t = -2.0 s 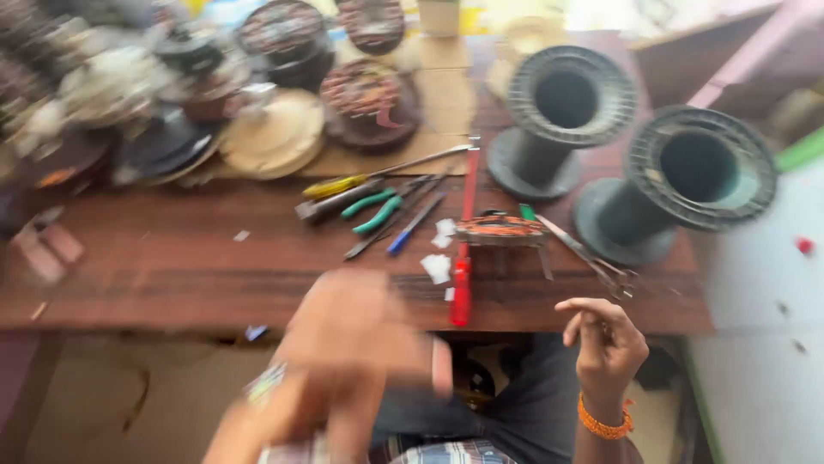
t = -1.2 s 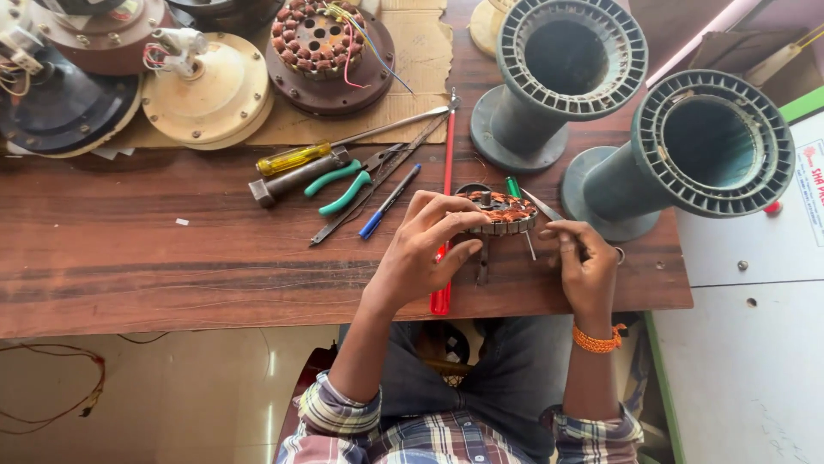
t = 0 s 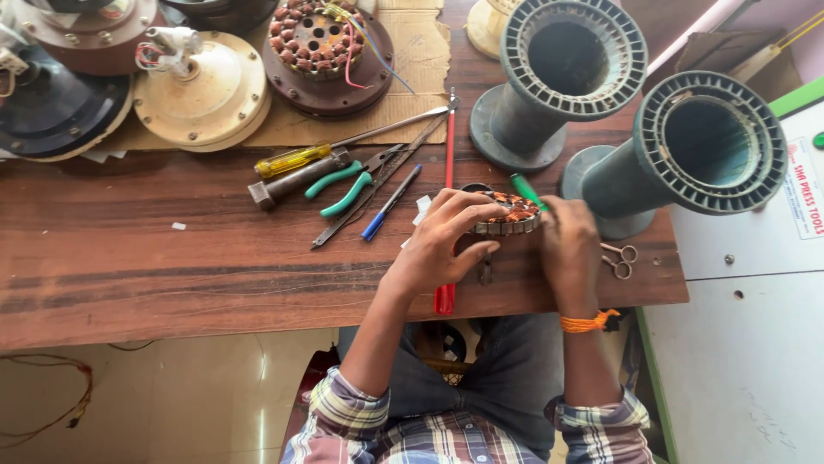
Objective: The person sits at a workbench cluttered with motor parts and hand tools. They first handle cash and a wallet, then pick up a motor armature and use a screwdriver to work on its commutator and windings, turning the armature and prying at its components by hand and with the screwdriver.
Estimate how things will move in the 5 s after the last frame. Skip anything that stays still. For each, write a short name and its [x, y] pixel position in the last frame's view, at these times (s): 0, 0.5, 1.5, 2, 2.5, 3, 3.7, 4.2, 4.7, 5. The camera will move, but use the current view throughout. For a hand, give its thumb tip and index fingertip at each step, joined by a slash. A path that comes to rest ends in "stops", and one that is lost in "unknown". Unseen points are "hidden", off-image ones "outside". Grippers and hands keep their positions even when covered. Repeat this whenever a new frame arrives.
green-handled screwdriver: [529, 193] [623, 251] [561, 242] [519, 255] [554, 242] [577, 274] [576, 275] [552, 289] [549, 292] [583, 284]
right hand: [546, 213]/[545, 195] [619, 256]/[601, 232] [535, 232]/[564, 217] [510, 239]/[520, 222] [533, 228]/[546, 208] [543, 256]/[561, 238] [538, 250]/[536, 240] [513, 259]/[519, 243] [514, 264]/[520, 248] [543, 259]/[546, 240]

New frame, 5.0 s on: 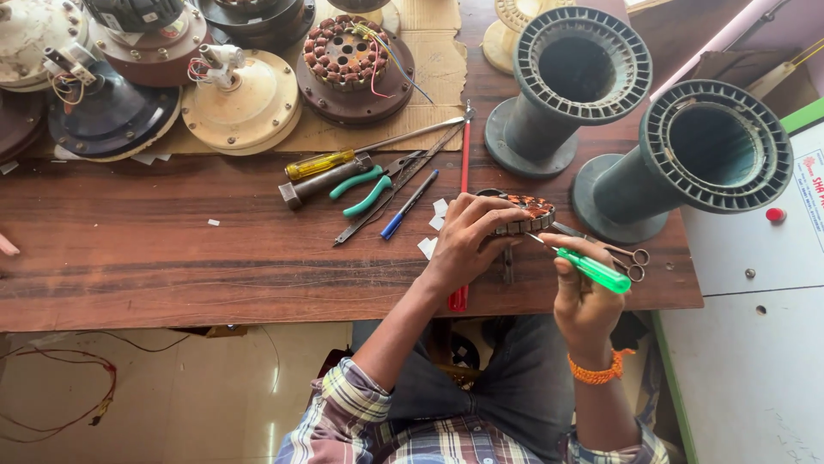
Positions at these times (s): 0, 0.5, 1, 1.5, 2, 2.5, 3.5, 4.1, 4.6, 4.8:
green-handled screwdriver: [590, 268] [571, 279] [549, 292] [593, 242] [570, 235] [564, 214] [608, 258] [556, 281] [573, 283] [578, 271]
left hand: [518, 240]/[524, 211] [519, 240]/[526, 210] [516, 240]/[524, 206] [520, 242]/[520, 209] [521, 241]/[505, 179] [525, 241]/[525, 206] stops
right hand: [555, 255]/[558, 238] [539, 262]/[546, 247] [527, 269]/[538, 251] [557, 231]/[558, 218] [537, 231]/[541, 213] [536, 217]/[542, 198] [571, 249]/[574, 230] [528, 264]/[539, 249] [544, 263]/[550, 250] [550, 258]/[554, 248]

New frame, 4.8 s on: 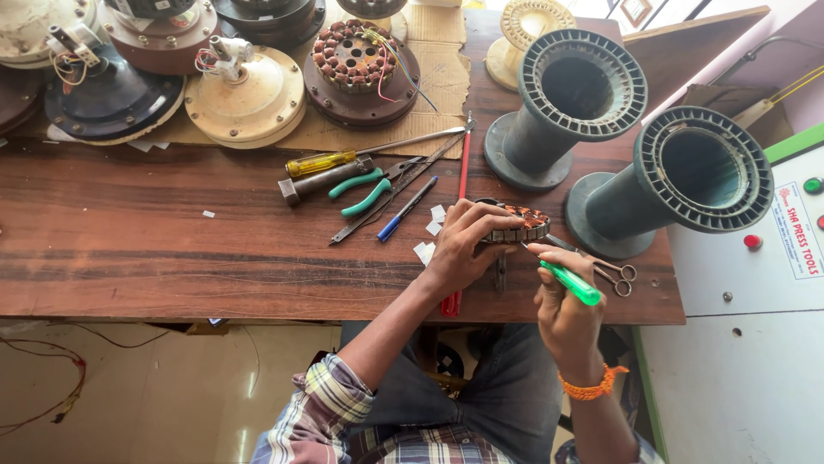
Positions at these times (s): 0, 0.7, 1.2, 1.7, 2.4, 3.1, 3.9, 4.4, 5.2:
green-handled screwdriver: [568, 281] [528, 299] [577, 247] [547, 232] stops
left hand: [514, 248]/[519, 219] [507, 244]/[514, 216] [520, 237]/[513, 217] [498, 250]/[518, 237] [486, 265]/[510, 239] [484, 254]/[506, 237] [492, 259]/[513, 240] [498, 268]/[510, 258] [482, 248]/[495, 211]
right hand: [541, 267]/[546, 257] [509, 276]/[519, 263] [560, 257]/[567, 252] [540, 244]/[552, 239] [546, 244]/[557, 241] [549, 243]/[560, 240] [550, 244]/[560, 242] [549, 244]/[562, 242] [540, 249]/[559, 237]

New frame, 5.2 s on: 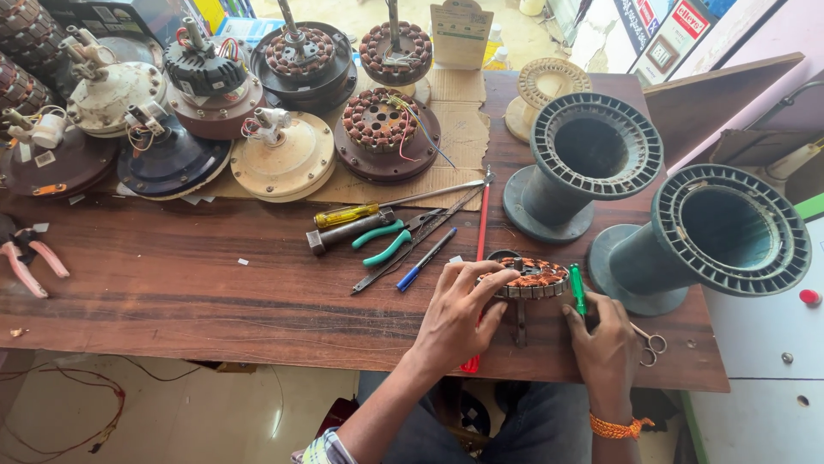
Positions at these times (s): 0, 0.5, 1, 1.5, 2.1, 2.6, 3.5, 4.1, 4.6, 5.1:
left hand: [502, 308]/[514, 271] [501, 308]/[515, 273] [488, 301]/[506, 270] [489, 300]/[505, 261] [458, 267]/[459, 268] [452, 265]/[455, 269] [447, 265]/[450, 271] [518, 311]/[521, 270] [515, 306]/[521, 276] [526, 305]/[520, 274]
right hand: [567, 306]/[586, 294] [572, 307]/[584, 298] [572, 309]/[584, 299] [571, 310]/[584, 300] [572, 311]/[585, 299] [572, 311]/[585, 299] [594, 314]/[597, 311] [521, 324]/[523, 316] [552, 302]/[552, 297] [534, 243]/[533, 235]

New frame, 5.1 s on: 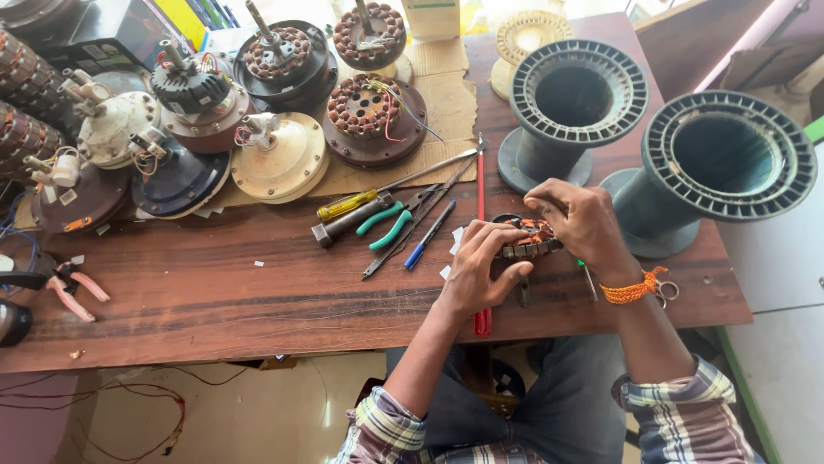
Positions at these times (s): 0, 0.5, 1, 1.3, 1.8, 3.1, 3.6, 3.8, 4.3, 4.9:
left hand: [533, 261]/[523, 232] [536, 226]/[543, 215] [517, 238]/[526, 232] [524, 262]/[525, 236] [533, 263]/[524, 232] [523, 240]/[530, 233] [547, 271]/[529, 228] [545, 265]/[533, 234] [538, 266]/[531, 238] [542, 232]/[540, 220]
right hand: [533, 199]/[532, 191] [543, 193]/[544, 188] [523, 263]/[528, 261] [535, 281]/[531, 278] [573, 255]/[575, 248] [526, 262]/[531, 256] [550, 277]/[550, 277] [573, 275]/[571, 271] [551, 232]/[557, 227] [541, 218]/[551, 212]

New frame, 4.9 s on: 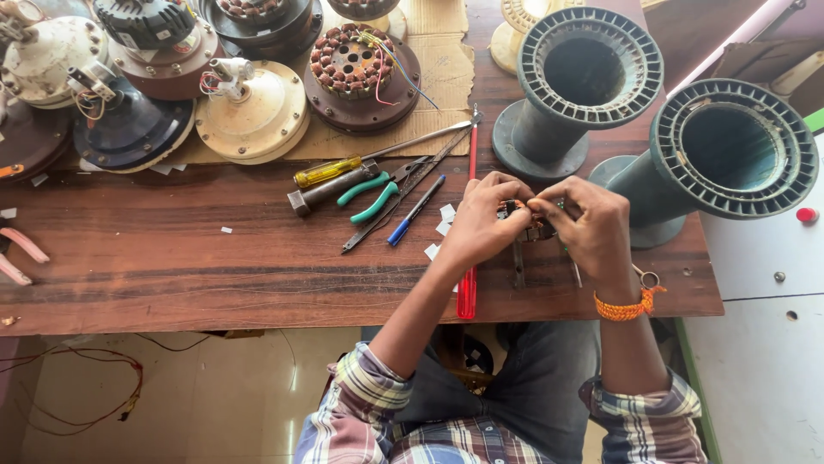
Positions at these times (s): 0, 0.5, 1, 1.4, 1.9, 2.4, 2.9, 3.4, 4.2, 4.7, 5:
left hand: [531, 213]/[529, 200] [512, 220]/[517, 216] [534, 249]/[517, 216] [528, 246]/[516, 217] [533, 220]/[513, 212] [511, 221]/[518, 216] [514, 222]/[517, 219] [537, 248]/[523, 211] [539, 244]/[514, 222] [514, 220]/[517, 217] [515, 221]/[517, 219]
right hand: [533, 199]/[544, 193] [513, 248]/[519, 244] [555, 260]/[559, 257] [552, 221]/[556, 212] [535, 199]/[540, 191] [528, 229]/[537, 222] [523, 256]/[526, 256] [557, 260]/[553, 256] [539, 207]/[545, 198] [524, 230]/[531, 220] [521, 253]/[527, 251]

